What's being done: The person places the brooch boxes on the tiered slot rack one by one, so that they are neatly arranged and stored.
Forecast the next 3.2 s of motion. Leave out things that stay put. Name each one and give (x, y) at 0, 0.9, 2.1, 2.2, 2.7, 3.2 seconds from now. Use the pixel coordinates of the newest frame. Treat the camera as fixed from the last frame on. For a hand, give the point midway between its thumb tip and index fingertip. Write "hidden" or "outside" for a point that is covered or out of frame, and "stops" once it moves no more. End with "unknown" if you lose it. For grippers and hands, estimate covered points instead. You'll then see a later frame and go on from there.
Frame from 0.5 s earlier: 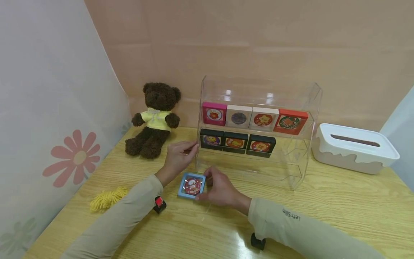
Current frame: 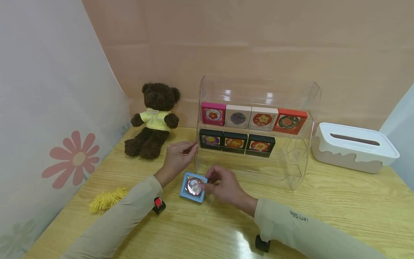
light blue brooch box: (193, 187) (234, 180) (294, 139) (295, 137) (295, 135) (291, 141)
right hand: (206, 185) (249, 177) (318, 135) (320, 133) (318, 132) (312, 138)

